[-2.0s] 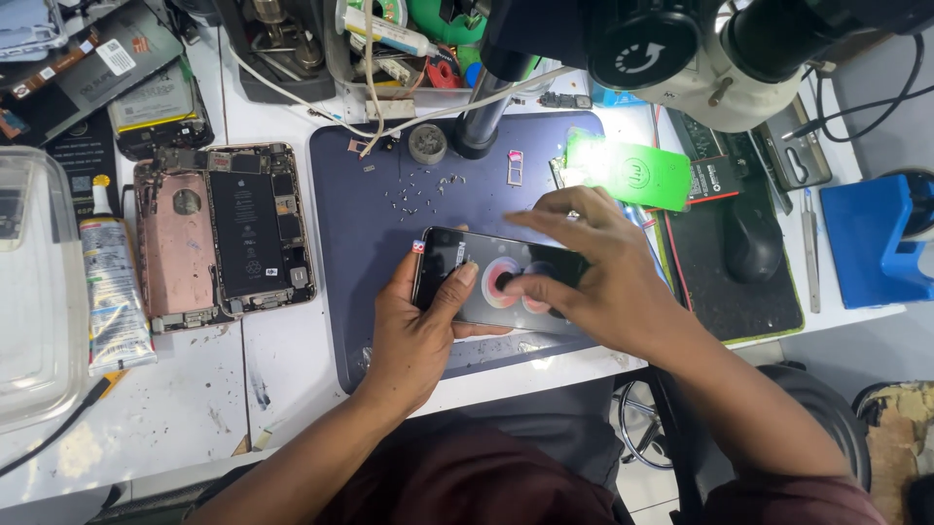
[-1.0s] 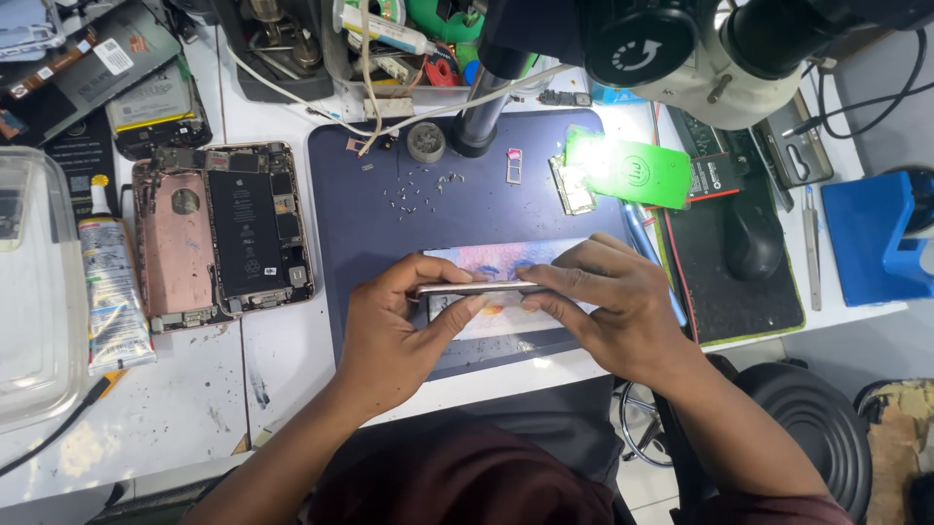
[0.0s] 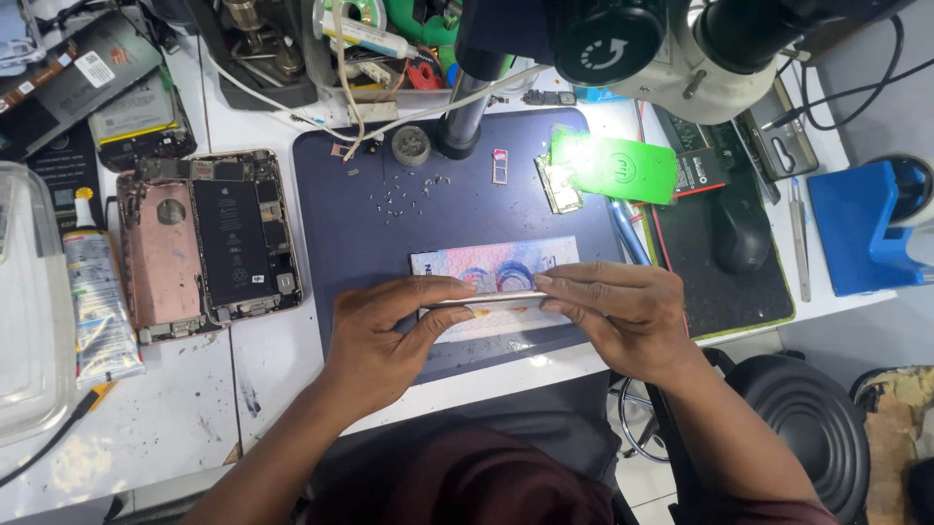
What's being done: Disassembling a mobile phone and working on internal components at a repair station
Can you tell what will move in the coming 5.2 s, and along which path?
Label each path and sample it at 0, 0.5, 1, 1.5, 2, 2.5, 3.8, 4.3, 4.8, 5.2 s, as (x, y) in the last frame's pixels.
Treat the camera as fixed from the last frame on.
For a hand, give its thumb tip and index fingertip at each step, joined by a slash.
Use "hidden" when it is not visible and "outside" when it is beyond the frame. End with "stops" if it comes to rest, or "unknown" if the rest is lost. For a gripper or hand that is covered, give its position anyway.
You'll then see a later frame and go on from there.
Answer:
smartphone with open back and pale gold frame: (493, 298) (497, 298) (563, 319) (574, 306) (531, 297) (510, 295) (570, 295) (516, 290) (499, 281) (503, 286)
left hand: (463, 304)/(470, 292) (465, 304)/(472, 292) (507, 322)/(496, 309) (558, 322)/(557, 285) (499, 310)/(477, 288) (488, 306)/(492, 299) (536, 306)/(553, 290) (383, 269)/(397, 209) (475, 338)/(464, 284) (472, 337)/(461, 283)
right hand: (548, 301)/(537, 292) (576, 299)/(565, 286) (674, 341)/(686, 305) (597, 321)/(617, 286) (570, 317)/(584, 282) (542, 293)/(531, 292) (616, 312)/(638, 263) (573, 301)/(564, 291) (581, 293)/(581, 272) (632, 210)/(637, 213)

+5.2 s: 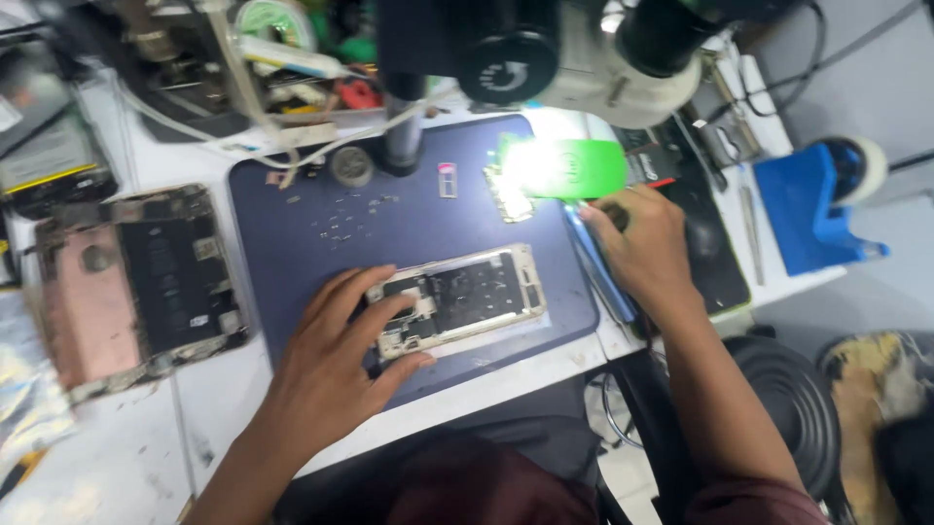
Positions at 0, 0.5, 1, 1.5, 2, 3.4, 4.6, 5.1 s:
silver precision screwdriver: hidden (640, 201) (615, 219) (510, 253) (485, 262) (480, 267) (459, 273) (457, 273)
left hand: (427, 358)/(411, 304) (331, 253)/(318, 245) (330, 226)/(333, 250) (396, 230)/(409, 268) (392, 238)/(404, 271) (402, 247)/(424, 275) (398, 278)/(429, 268) (398, 277)/(426, 267)
right hand: (584, 211)/(589, 213) (673, 183)/(668, 177) (693, 188)/(673, 179) (505, 273)/(530, 259) (481, 279)/(508, 264) (477, 276)/(495, 274) (448, 280)/(440, 278) (445, 279)/(436, 275)

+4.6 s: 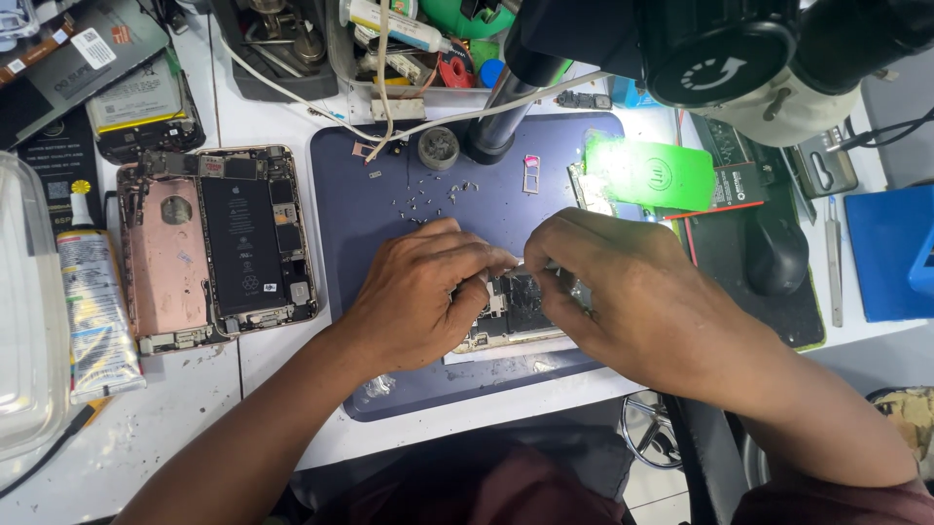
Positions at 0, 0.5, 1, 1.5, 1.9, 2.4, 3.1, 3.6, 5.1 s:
silver precision screwdriver: (562, 277) (560, 277) (558, 276) (555, 278) (555, 277) (555, 280) (542, 265) (515, 267) (518, 262)
left hand: (483, 272)/(514, 265) (483, 271)/(513, 264) (482, 271)/(513, 264) (479, 272)/(514, 267) (479, 268)/(506, 263) (476, 278)/(510, 268) (478, 278)/(515, 265) (477, 278)/(514, 258) (419, 211)/(406, 208)
right hand: (548, 283)/(541, 281) (545, 282)/(537, 276) (543, 283)/(535, 277) (540, 280)/(529, 278) (539, 277)/(532, 278) (540, 278)/(529, 277) (536, 266)/(539, 261) (531, 259)/(511, 242) (545, 253)/(503, 208)

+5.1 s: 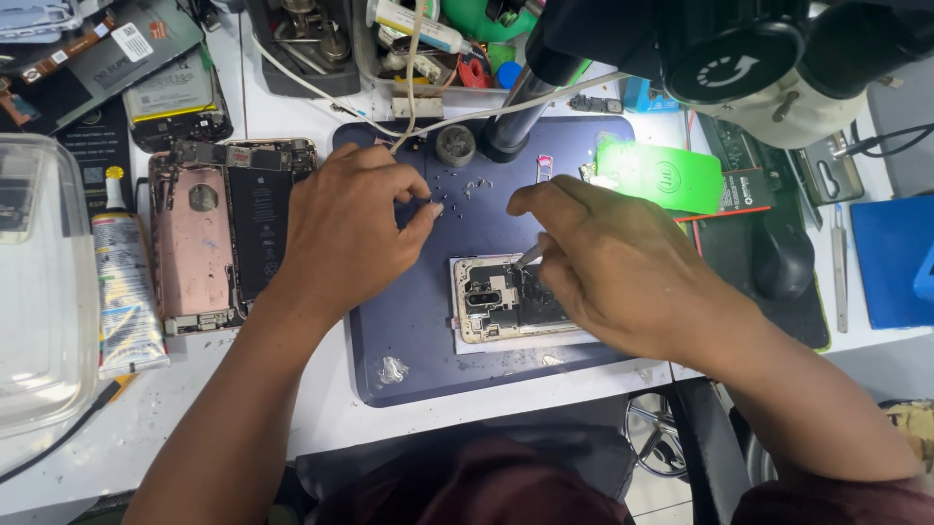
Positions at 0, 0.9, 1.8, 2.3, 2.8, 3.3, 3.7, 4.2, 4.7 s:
silver precision screwdriver: (531, 255) (529, 258) (619, 276) (582, 279) (577, 278) (579, 281) (582, 283) (524, 309) hidden
left hand: (435, 206)/(422, 203) (431, 206)/(416, 215) (487, 220)/(477, 263) (500, 229)/(482, 268) (501, 229)/(482, 268) (503, 228)/(486, 267) (510, 243)/(494, 277) (473, 197)/(454, 211) (440, 188)/(421, 200)
right hand: (558, 247)/(517, 202) (547, 252)/(510, 205) (607, 284)/(635, 274) (586, 295)/(613, 291) (585, 292)/(600, 290) (585, 294)/(605, 291) (584, 297)/(603, 287) (550, 319)/(551, 326) (500, 317)/(527, 302)

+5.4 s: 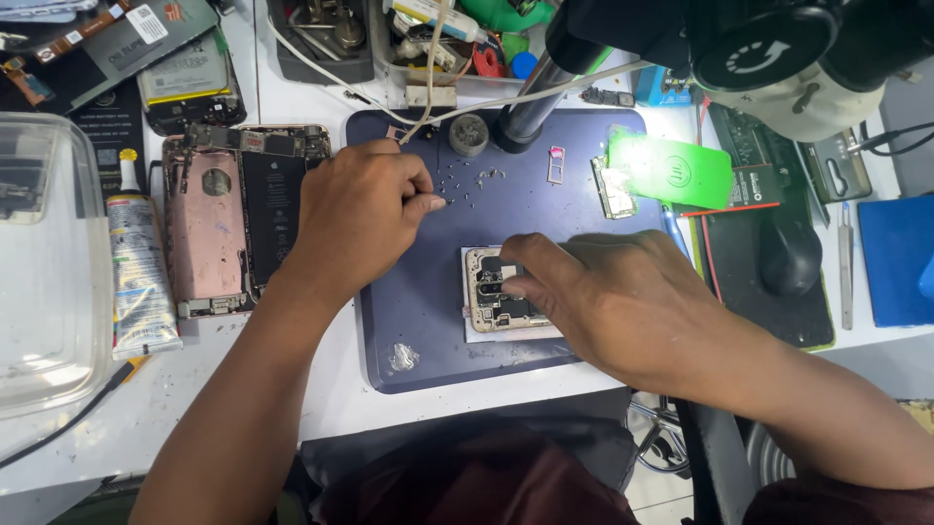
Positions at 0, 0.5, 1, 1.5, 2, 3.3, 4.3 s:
left hand: (440, 203)/(423, 199) (444, 179)/(420, 187) (477, 205)/(467, 207) (502, 218)/(493, 198) (499, 212)/(494, 195) (513, 208)/(522, 194) (432, 196)/(426, 185)
right hand: (514, 289)/(516, 250) (526, 290)/(500, 258) (542, 283)/(505, 243) (530, 289)/(518, 244) (546, 293)/(525, 258) (598, 288)/(612, 276) (543, 329)/(547, 287)

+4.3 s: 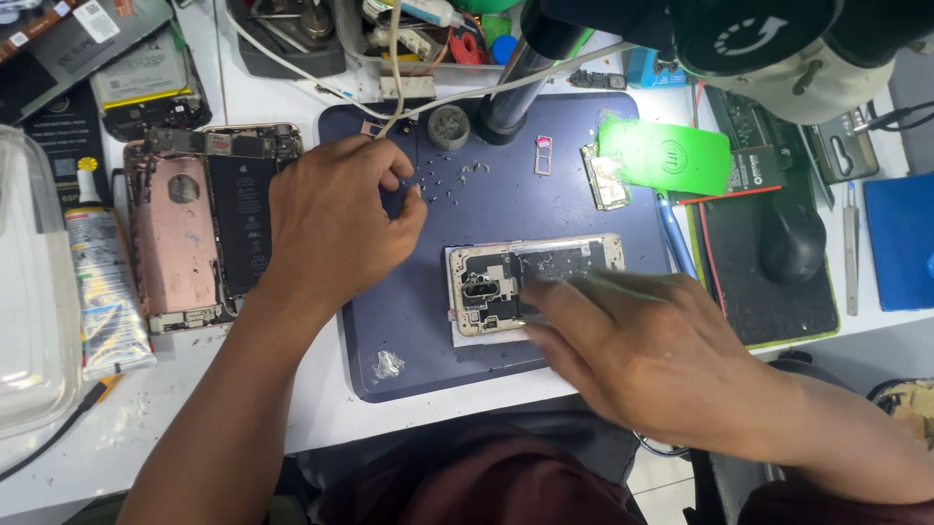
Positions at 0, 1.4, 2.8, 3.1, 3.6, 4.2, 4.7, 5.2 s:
silver precision screwdriver: hidden (599, 282) (576, 270) (578, 267) (543, 270) hidden hidden hidden
left hand: (411, 193)/(405, 180) (461, 179)/(452, 207) (492, 210)/(464, 255) (483, 197)/(489, 240) (437, 155)/(430, 187) (400, 188)/(402, 180) (432, 197)/(410, 216) (452, 189)/(430, 192)
right hand: (528, 334)/(531, 289) (609, 277)/(612, 280) (571, 284)/(604, 276) (573, 279)/(611, 284) (517, 260)/(509, 263) (452, 226)/(436, 200) (491, 243)/(443, 206) (442, 252)/(453, 198)

